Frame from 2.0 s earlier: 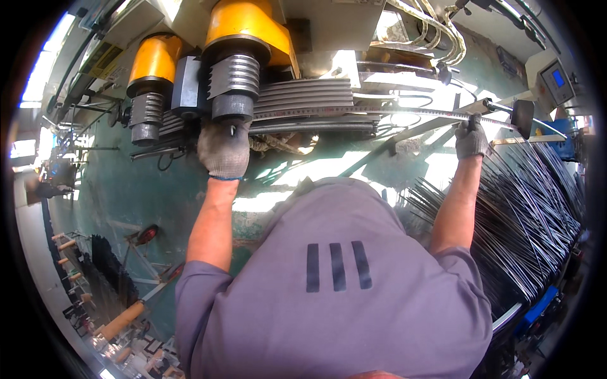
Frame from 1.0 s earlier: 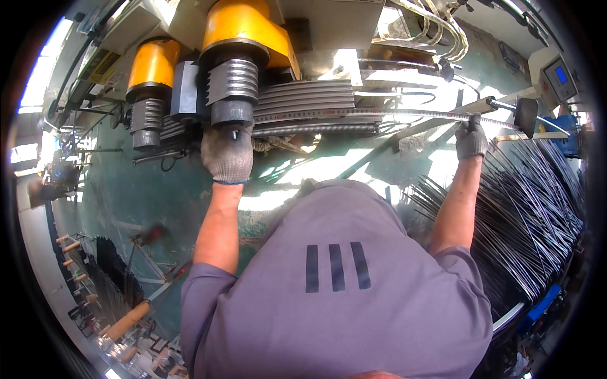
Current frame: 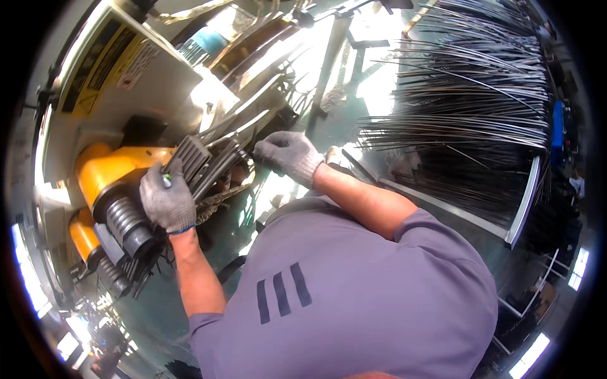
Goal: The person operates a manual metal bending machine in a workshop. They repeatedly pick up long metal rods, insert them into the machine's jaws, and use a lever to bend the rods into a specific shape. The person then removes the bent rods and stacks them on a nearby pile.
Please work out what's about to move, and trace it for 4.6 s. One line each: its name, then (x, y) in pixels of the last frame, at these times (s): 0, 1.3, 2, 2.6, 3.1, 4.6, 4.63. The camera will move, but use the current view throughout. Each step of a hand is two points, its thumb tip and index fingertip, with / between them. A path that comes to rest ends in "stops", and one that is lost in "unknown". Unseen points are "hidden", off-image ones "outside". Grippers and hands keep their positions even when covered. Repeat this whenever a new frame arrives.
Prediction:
tape measure with green button: (166, 179) hidden hidden hidden (163, 193) stops
black metal stop plate: (396, 4) (396, 4) (396, 4) (396, 4) (396, 4) (369, 16) (369, 16)
left hand: (177, 164)/(160, 164) (376, 15)/(371, 10) (479, 53)/(483, 53) (469, 47)/(471, 41) (393, 1)/(373, 1) (390, 9)/outside (391, 9)/outside
right hand: (257, 146)/(261, 153) (523, 117)/(519, 134) (526, 99)/(529, 113) (520, 100)/(519, 118) (437, 9)/(438, 3) (352, 13)/(354, 19) (353, 14)/(355, 19)

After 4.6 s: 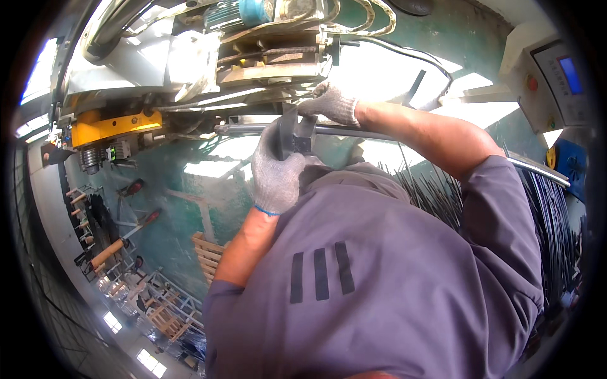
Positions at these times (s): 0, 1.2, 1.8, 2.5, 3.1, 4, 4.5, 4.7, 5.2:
tape measure with green button: (112, 153) (112, 153) (112, 153) (112, 153) (112, 153) (112, 153) (115, 152) (119, 148) (119, 175)
black metal stop plate: (294, 134) (291, 135) (292, 136) (292, 134) (292, 133) (285, 150) stops
left hand: (299, 156)/(292, 121) (298, 156)/(297, 128) (295, 155)/(294, 125) (299, 154)/(295, 125) (297, 154)/(295, 120) (181, 164)/(171, 154) (121, 153)/(108, 144) (125, 154)/(114, 141) (128, 186)/(123, 170)
right hand: (297, 113)/(312, 113) (301, 112)/(311, 116) (302, 114)/(313, 117) (302, 113)/(314, 115) (307, 108)/(316, 109) (345, 132)/(354, 115) (149, 164)/(143, 159) (143, 167)/(141, 161) (118, 172)/(122, 166)

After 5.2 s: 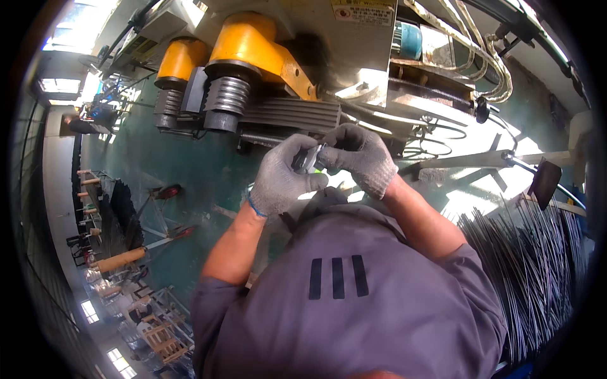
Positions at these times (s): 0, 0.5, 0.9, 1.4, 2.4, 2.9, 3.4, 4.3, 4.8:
tape measure with green button: (309, 158) (298, 153) (292, 151) (294, 161) (260, 160) (223, 137) (226, 135) (240, 134) (242, 133)
left hand: (328, 183)/(319, 152) (294, 173)/(311, 145) (298, 168)/(303, 143) (296, 183)/(313, 153) (263, 171)/(274, 158) (229, 137)/(231, 125) (242, 133)/(238, 119) (255, 137)/(240, 122) (256, 138)/(242, 126)
right hand: (323, 152)/(325, 144) (318, 148)/(321, 147) (297, 166)/(307, 155) (307, 160)/(316, 157) (421, 176)/(410, 176) (449, 164)/(439, 165) (460, 155)/(450, 156) stops

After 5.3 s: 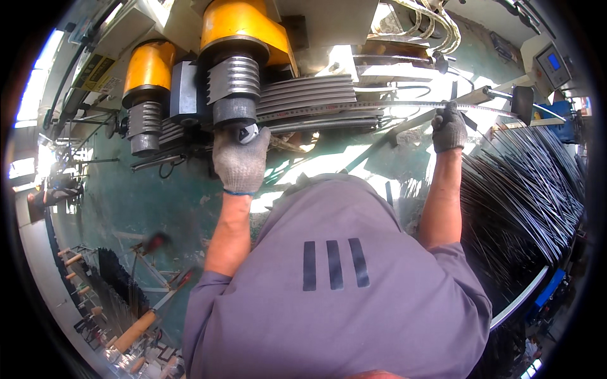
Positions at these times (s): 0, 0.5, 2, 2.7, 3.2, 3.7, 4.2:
tape measure with green button: (247, 134) (247, 133) (247, 133) (308, 106) (293, 89) (305, 83) (305, 83)
black metal stop plate: (522, 104) (522, 104) (522, 104) (522, 104) (522, 104) (522, 104) (504, 104)
left hand: (265, 131)/(241, 121) (266, 131)/(241, 119) (265, 131)/(242, 120) (320, 113)/(310, 90) (303, 97)/(297, 71) (466, 111)/(455, 97) (511, 109)/(499, 94)
right hand: (453, 102)/(445, 106) (447, 105)/(447, 108) (456, 102)/(449, 104) (388, 86)/(383, 96) (420, 152)/(414, 158) (527, 130)/(522, 130) (507, 90)/(503, 85)

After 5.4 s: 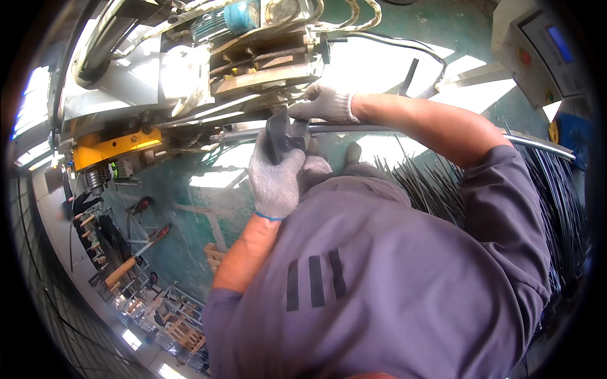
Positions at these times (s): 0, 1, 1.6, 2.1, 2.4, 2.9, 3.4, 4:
black metal stop plate: (285, 135) (285, 131) (285, 141) (285, 139) (286, 138) (289, 136) (283, 143) (289, 148)
left hand: (297, 152)/(288, 129) (295, 152)/(289, 128) (296, 157)/(290, 134) (294, 159)/(287, 129) (294, 158)/(288, 132) (298, 152)/(292, 122) (302, 165)/(286, 133) (130, 173)/(118, 172)
right hand: (292, 116)/(307, 115) (294, 114)/(302, 119) (295, 116)/(304, 119) (295, 114)/(304, 119) (295, 118)/(308, 116) (326, 113)/(319, 104) (350, 114)/(347, 100) (238, 178)/(234, 169)

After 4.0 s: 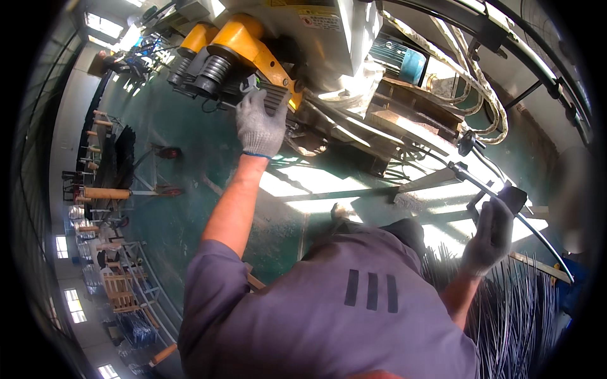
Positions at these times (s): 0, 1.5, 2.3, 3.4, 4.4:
tape measure with green button: (250, 85) (229, 132) (224, 111) (220, 100) (226, 102)
left hand: (284, 107)/(267, 92) (233, 146)/(246, 143) (227, 119)/(236, 108) (229, 103)/(221, 93) (235, 104)/(226, 92)
right hand: (488, 209)/(493, 200) (401, 190)/(408, 187) (369, 152)/(361, 154) (395, 154)/(390, 155) (404, 158)/(392, 157)

